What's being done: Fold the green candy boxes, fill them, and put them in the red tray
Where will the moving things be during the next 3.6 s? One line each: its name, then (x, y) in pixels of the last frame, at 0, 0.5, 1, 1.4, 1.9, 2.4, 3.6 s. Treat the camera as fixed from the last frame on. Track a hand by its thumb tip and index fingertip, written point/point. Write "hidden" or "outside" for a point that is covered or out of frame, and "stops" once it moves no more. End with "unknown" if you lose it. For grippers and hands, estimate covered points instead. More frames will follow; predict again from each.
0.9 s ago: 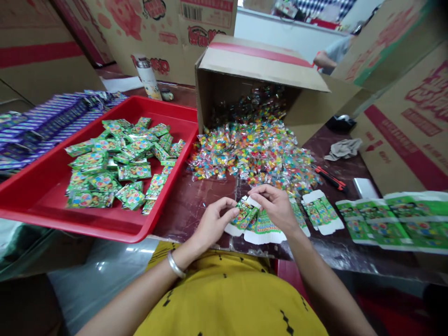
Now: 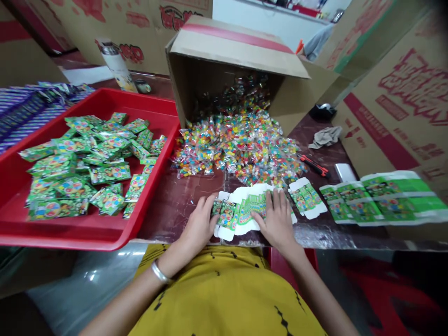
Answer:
green candy box: (225, 216) (215, 218) (212, 220) (208, 225) (212, 210) (207, 216) (198, 218)
left hand: (218, 214)/(220, 194) (204, 217)/(204, 197) (210, 216)/(214, 216) (209, 225)/(223, 212) (211, 209)/(214, 204) (210, 213)/(208, 200) (197, 211)/(189, 208)
right hand: (252, 213)/(265, 192) (218, 205)/(220, 194) (223, 193)/(227, 195) (218, 220)/(213, 205) (220, 208)/(222, 197) (216, 199)/(214, 202) (225, 179)/(222, 179)

